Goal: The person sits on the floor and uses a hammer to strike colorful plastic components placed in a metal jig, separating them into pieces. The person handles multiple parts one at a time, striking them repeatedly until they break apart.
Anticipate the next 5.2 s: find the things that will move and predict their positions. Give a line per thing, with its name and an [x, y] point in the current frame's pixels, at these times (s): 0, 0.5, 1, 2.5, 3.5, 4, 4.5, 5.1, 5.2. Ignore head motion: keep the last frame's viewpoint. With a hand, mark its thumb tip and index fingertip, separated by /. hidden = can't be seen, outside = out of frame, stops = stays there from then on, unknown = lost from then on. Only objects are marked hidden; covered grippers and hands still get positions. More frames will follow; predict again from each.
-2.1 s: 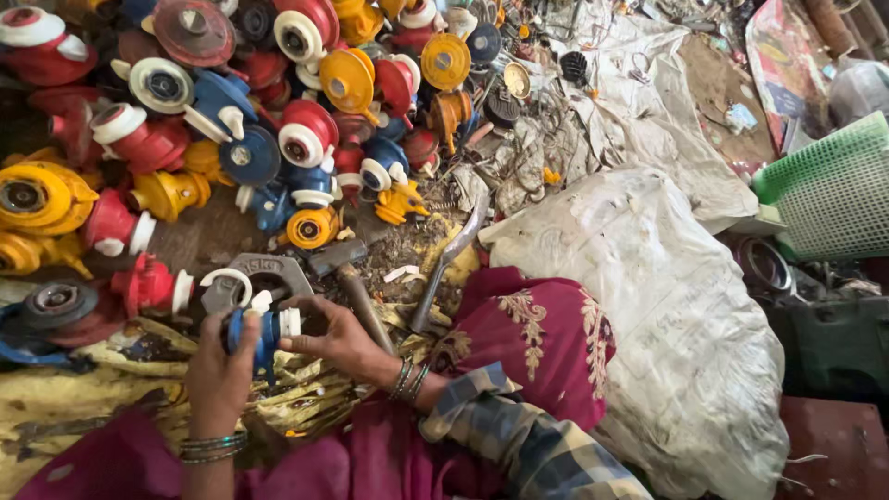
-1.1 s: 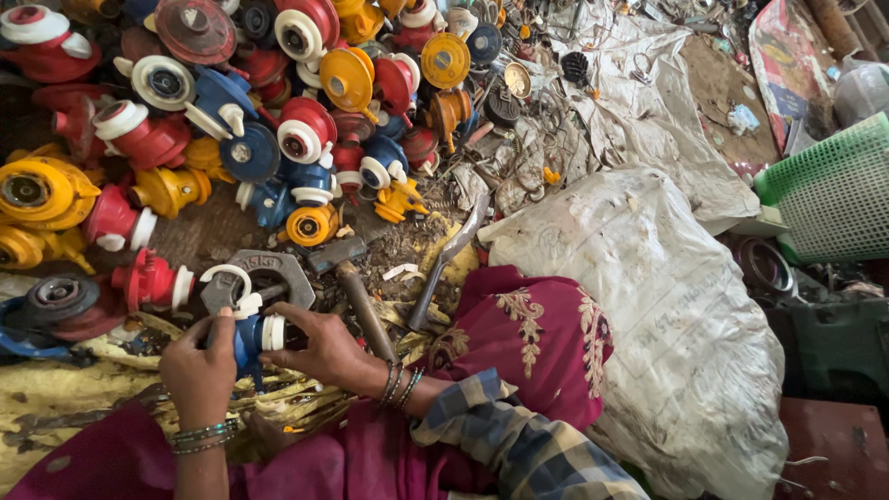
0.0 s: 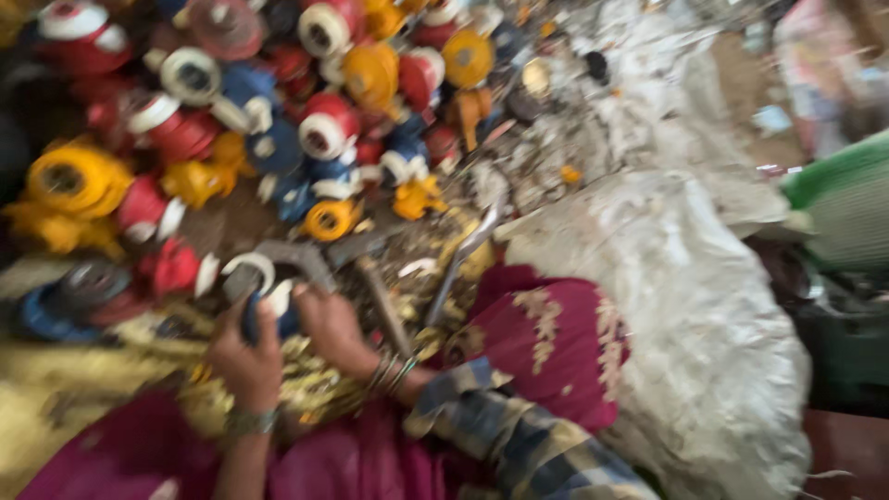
blue gas regulator: [271, 315] [244, 319] [223, 311] [224, 308] [225, 307] [230, 301] stops
hammer with wooden handle: [372, 282] [372, 282] [389, 292] [369, 270] [359, 281] [371, 270] [392, 278] [396, 287] [404, 270]
white plastic cap with red centre: hidden [273, 310] [253, 288] [366, 347] stops
white plastic collar ring: hidden [264, 313] [244, 291] hidden hidden hidden hidden hidden hidden
left hand: [266, 295]/[255, 288] [207, 303]/[220, 303] [163, 296]/[200, 299] [169, 292]/[192, 291] [184, 291]/[198, 290] stops
right hand: [296, 294]/[300, 288] [334, 259]/[347, 251] [377, 278]/[386, 282] [342, 246]/[351, 238] [338, 258]/[353, 241] [355, 242]/[360, 241] [369, 238]/[370, 237] [371, 269]/[375, 257] [401, 253]/[395, 231]

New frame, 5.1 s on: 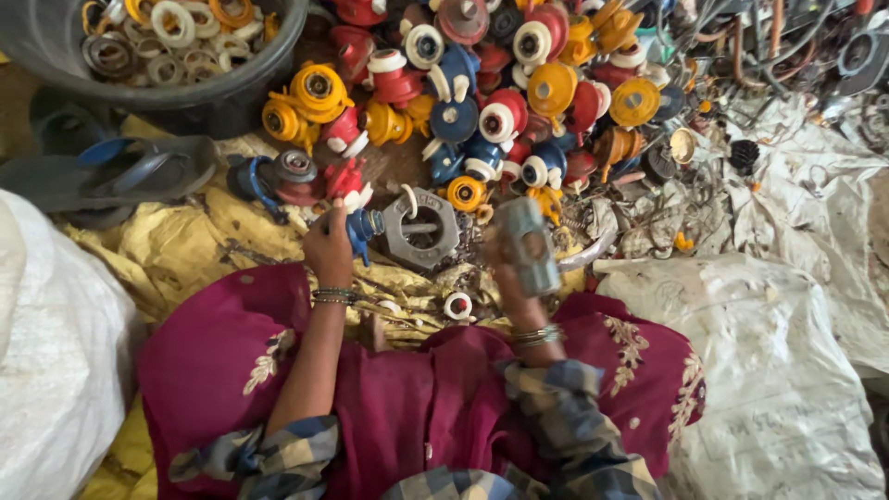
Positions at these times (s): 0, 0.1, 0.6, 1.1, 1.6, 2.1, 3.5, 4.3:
blue gas regulator: [363, 226] [364, 230] [368, 224] [363, 222] [360, 211] [356, 205] [359, 216] [367, 222]
hammer with wooden handle: [522, 250] [536, 237] [558, 267] [545, 275] stops
left hand: [340, 203]/[344, 211] [339, 206]/[345, 216] [342, 206]/[351, 212] [334, 197]/[346, 204] [326, 191]/[344, 205] [322, 186]/[330, 192] [322, 197]/[339, 193] [334, 200]/[351, 203]
right hand: [487, 242]/[493, 234] [517, 237]/[520, 217] [532, 257]/[536, 255] [481, 218]/[486, 209] [507, 198]/[496, 188] [409, 207]/[422, 191] [469, 322]/[474, 312] [486, 261]/[495, 241]

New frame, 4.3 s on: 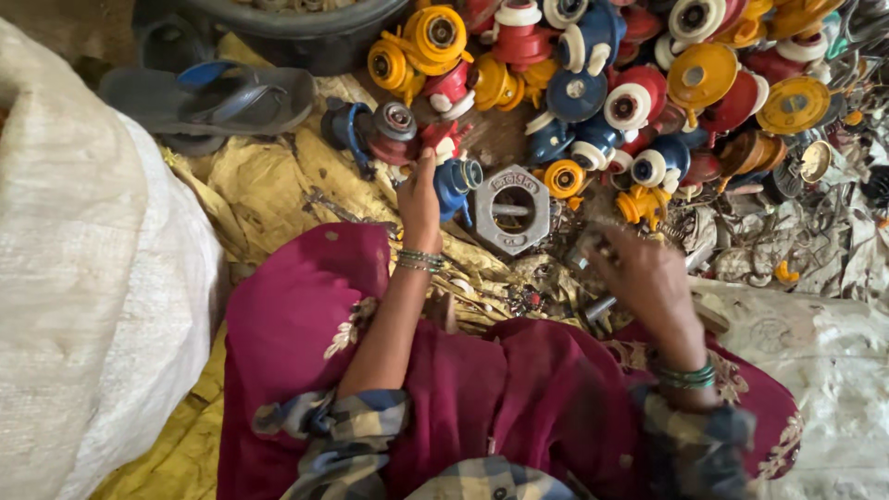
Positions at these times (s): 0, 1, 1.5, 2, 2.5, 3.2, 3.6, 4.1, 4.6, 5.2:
blue gas regulator: [454, 183] [475, 208] [502, 228] [456, 199] [461, 193] [501, 237] [504, 280] [580, 239] [555, 232] [583, 221]
left hand: [425, 154]/[440, 159] [460, 179]/[461, 181] [503, 210]/[496, 197] [429, 165]/[443, 171] [435, 169]/[449, 168] [489, 196]/[514, 216] [518, 225]/[513, 208] [453, 172]/[469, 176] [455, 171]/[478, 180] [479, 187]/[476, 208]
right hand: [584, 250]/[598, 230] [596, 261]/[604, 247] [507, 252]/[523, 217] [501, 267]/[506, 251] outside [577, 218]/[525, 214] [511, 263]/[499, 250] [553, 234]/[593, 210] [542, 229]/[591, 207] [590, 223]/[580, 210]

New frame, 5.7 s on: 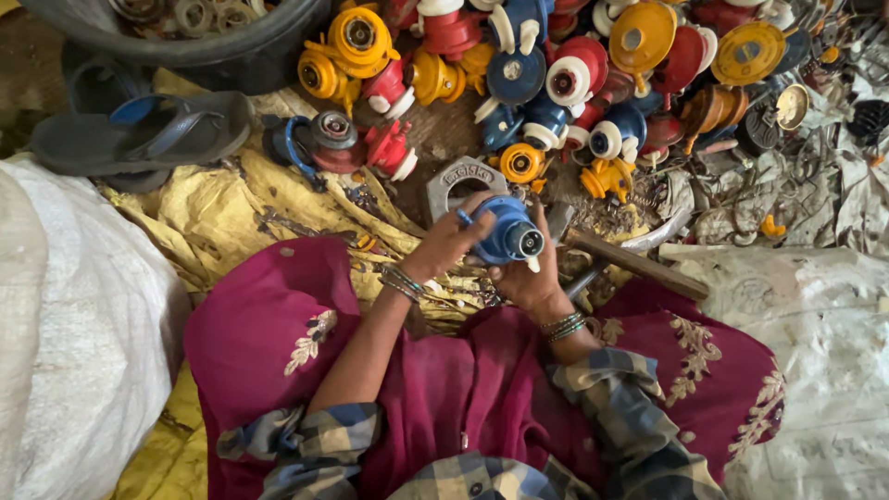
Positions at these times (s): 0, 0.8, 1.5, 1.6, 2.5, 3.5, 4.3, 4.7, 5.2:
blue gas regulator: [503, 231] [429, 197] [408, 178] [409, 177] [440, 206] [439, 206] stops
left hand: [488, 219]/[499, 200] [379, 164]/[410, 161] [362, 168]/[380, 158] [363, 165]/[383, 154] [392, 164]/[426, 177] [390, 168]/[423, 183] [380, 169]/[409, 179] [383, 170]/[408, 173] [384, 165]/[415, 187]
right hand: [543, 202]/[486, 210] [506, 246]/[514, 231] [487, 77]/[476, 64] outside [473, 226]/[467, 217] [474, 225]/[459, 238] [456, 239]/[457, 238] [475, 225]/[466, 244] [459, 232]/[469, 226]

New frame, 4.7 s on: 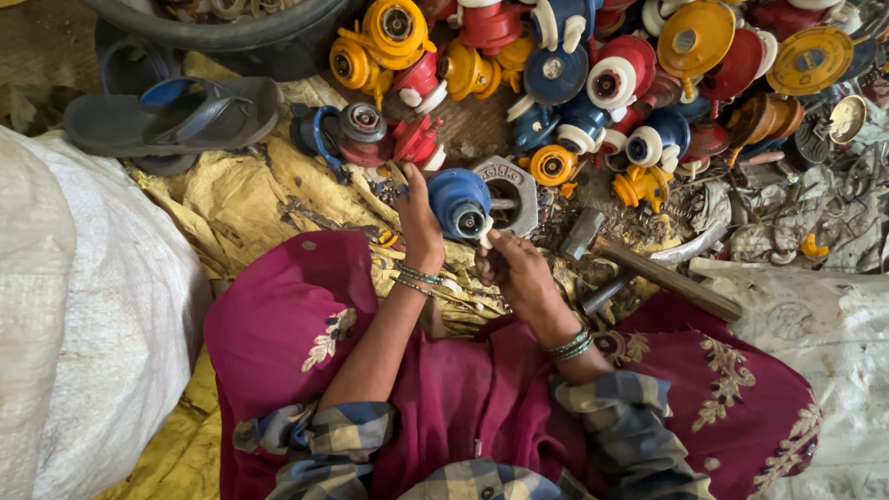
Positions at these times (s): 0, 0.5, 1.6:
blue gas regulator: [460, 204] [456, 204] [484, 199]
left hand: [405, 169]/[431, 172] [406, 163]/[437, 186] [463, 179]/[465, 202]
right hand: [498, 232]/[487, 251] [480, 238]/[490, 232] [513, 209]/[510, 211]

